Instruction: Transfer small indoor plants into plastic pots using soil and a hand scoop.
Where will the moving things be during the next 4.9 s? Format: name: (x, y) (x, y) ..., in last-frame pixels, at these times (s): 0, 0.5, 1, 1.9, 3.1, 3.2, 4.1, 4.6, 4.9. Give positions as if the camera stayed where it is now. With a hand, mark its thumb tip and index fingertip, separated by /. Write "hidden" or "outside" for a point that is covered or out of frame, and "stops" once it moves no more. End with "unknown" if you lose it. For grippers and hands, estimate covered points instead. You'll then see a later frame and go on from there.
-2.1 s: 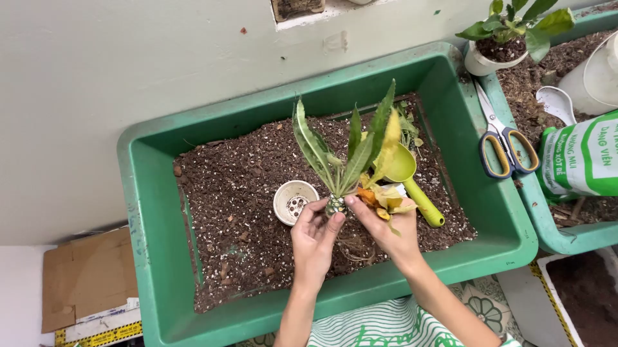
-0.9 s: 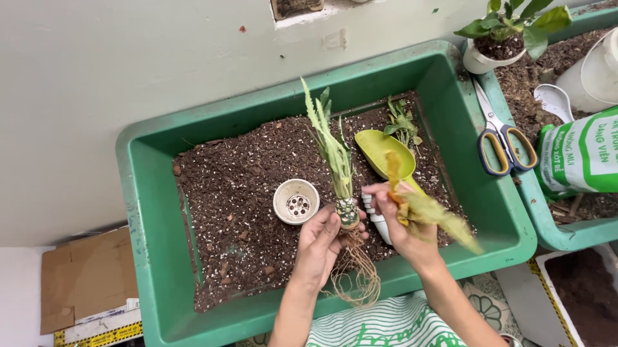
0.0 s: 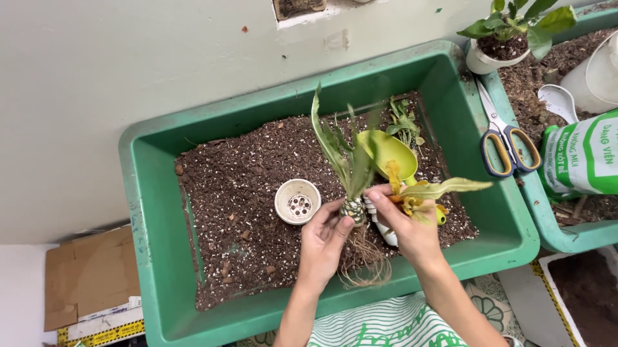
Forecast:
small plant with long green leaves and knobby stem: (351, 187) (325, 182) (316, 180) (333, 202) (353, 234) (351, 232) (230, 205) (226, 206) (265, 179)
bunch of yellow wilted leaves: (415, 193) (403, 194) (357, 241) (359, 233) (426, 250) (433, 252) hidden hidden hidden
lime green hand scoop: (398, 164) (398, 164) (398, 164) (398, 164) (398, 164) (398, 164) (398, 164) (393, 159) (391, 148)
left hand: (350, 219)/(349, 200) (325, 219)/(335, 202) (325, 215)/(311, 205) (319, 211)/(302, 202) (359, 221)/(335, 213) (351, 216)/(334, 210) (267, 214)/(251, 205) (265, 212)/(252, 203) (289, 189)/(274, 181)
right hand: (374, 196)/(370, 193) (386, 200)/(385, 200) (370, 232)/(372, 234) (379, 241)/(384, 241) (402, 247)/(399, 251) (428, 260)/(422, 247) (433, 189)/(436, 186) (400, 168)/(413, 160) (402, 153)/(414, 141)

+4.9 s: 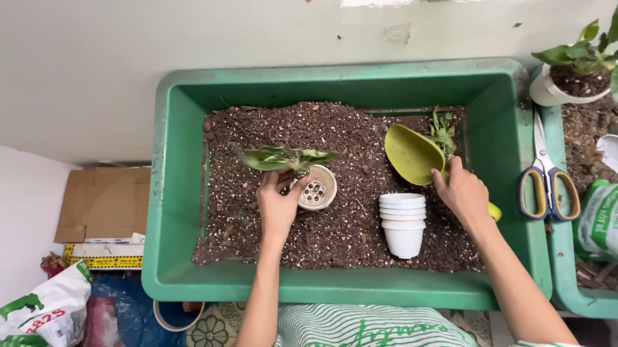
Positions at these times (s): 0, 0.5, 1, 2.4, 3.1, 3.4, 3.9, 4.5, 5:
small plant with long green leaves and knobby stem: (285, 161) (250, 166) (195, 214) (222, 170) (310, 169) (309, 172) (304, 173) stops
lime green hand scoop: (425, 164) (410, 171) (426, 152) (401, 165) (426, 174) (417, 176) (387, 157) (372, 164) (412, 135)
left hand: (306, 178)/(293, 166) (288, 186)/(277, 171) (239, 225)/(222, 207) (269, 179)/(257, 164) (319, 188)/(304, 181) (321, 192)/(307, 179) (321, 191)/(305, 183) stops
right hand: (435, 171)/(452, 163) (422, 175)/(433, 167) (444, 154)/(454, 152) (416, 152)/(424, 151) (446, 167)/(452, 168) (440, 163)/(446, 164) (395, 142)/(417, 145) (382, 149)/(399, 150) (421, 131)/(450, 135)

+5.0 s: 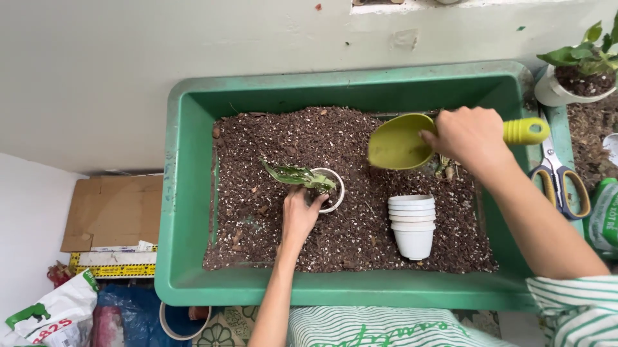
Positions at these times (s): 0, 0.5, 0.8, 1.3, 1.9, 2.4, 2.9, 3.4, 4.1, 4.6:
small plant with long green leaves and knobby stem: (305, 178) (304, 180) (303, 182) (304, 184) (307, 188) (308, 186) (311, 187) (312, 181) (313, 180) (319, 176)
lime green hand scoop: (415, 141) (384, 156) (362, 147) (404, 133) (372, 131) (364, 133) (384, 153) (419, 163) (419, 174) (406, 221)
right hand: (424, 137)/(452, 140) (387, 157)/(401, 154) (365, 148)/(373, 144) (410, 119)/(421, 119) (372, 116)/(383, 106) (362, 118)/(365, 104) (382, 141)/(402, 127) (426, 156)/(440, 149) (429, 169)/(445, 177) (424, 211)/(435, 222)

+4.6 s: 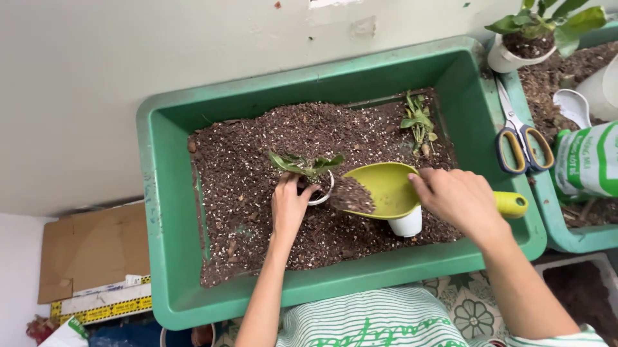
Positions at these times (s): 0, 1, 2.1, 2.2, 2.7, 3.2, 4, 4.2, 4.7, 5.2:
small plant with long green leaves and knobby stem: (306, 169) (305, 166) (303, 164) (302, 163) (304, 163) (301, 189) (299, 180) (300, 181) (301, 177) (304, 171)
lime green hand scoop: (398, 191) (363, 198) (376, 218) (383, 214) (397, 201) (430, 165) (407, 152) (397, 155) (411, 155) (405, 186)
left hand: (314, 187)/(299, 174) (315, 183)/(299, 175) (317, 184)/(299, 172) (318, 186)/(298, 172) (328, 205)/(292, 165) (337, 192)/(288, 178) (334, 203)/(292, 169) (340, 194)/(294, 171) (326, 215)/(297, 166) (332, 205)/(298, 171)
right hand: (413, 178)/(425, 187) (382, 187)/(392, 198) (390, 205)/(394, 207) (399, 201)/(404, 204) (410, 206)/(416, 195) (442, 175)/(449, 151) (418, 156)/(417, 135) (408, 158)/(405, 139) (431, 156)/(433, 155) (428, 179)/(431, 185)

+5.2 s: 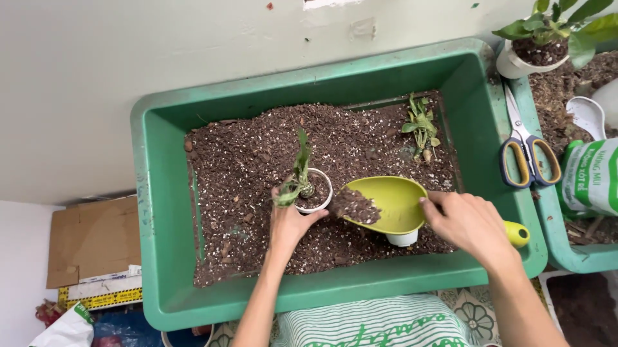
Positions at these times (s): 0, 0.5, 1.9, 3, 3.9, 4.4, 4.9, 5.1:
lime green hand scoop: (401, 205) (385, 209) (375, 220) (397, 163) stops
left hand: (328, 216)/(294, 179) (325, 216)/(289, 180) (295, 221)/(288, 205) (331, 208)/(293, 182) (313, 192)/(291, 185) (312, 194)/(297, 181) (329, 209)/(315, 199) (331, 203)/(322, 194)
right hand: (426, 200)/(429, 204) (405, 204)/(409, 204) (396, 214)/(397, 206) (325, 179)/(329, 176) (327, 188)/(332, 184) (328, 199)/(327, 189) (333, 199)/(330, 193) (334, 201)/(331, 193)

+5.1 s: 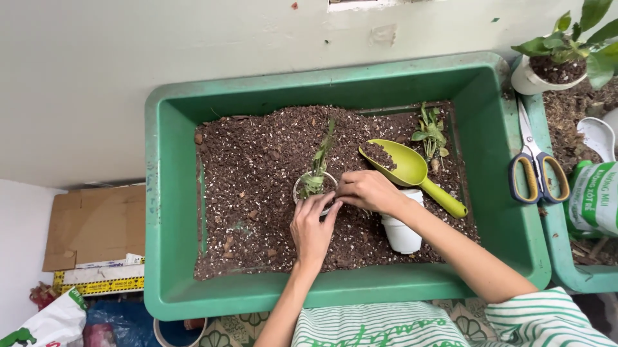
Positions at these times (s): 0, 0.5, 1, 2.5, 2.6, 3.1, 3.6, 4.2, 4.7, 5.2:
lime green hand scoop: (408, 170) (405, 167) (409, 165) (400, 194) (400, 192) (390, 202) (377, 208) (373, 209) (370, 227) (362, 224)
left hand: (339, 205)/(331, 195) (323, 208)/(322, 204) (331, 218)/(324, 211) (330, 217)/(324, 208) (330, 217)/(324, 209) (326, 218)/(313, 202) (315, 216)/(303, 207) (296, 221)/(297, 210) (326, 223)/(314, 208) (336, 223)/(300, 185)
right hand: (342, 203)/(340, 195) (409, 162)/(433, 149) (427, 163)/(428, 164) (416, 175)/(421, 173) (416, 174)/(422, 171) (406, 180)/(415, 181) (395, 187)/(398, 179) (393, 189)/(399, 190) (376, 208)/(385, 210) (345, 199)/(343, 193)

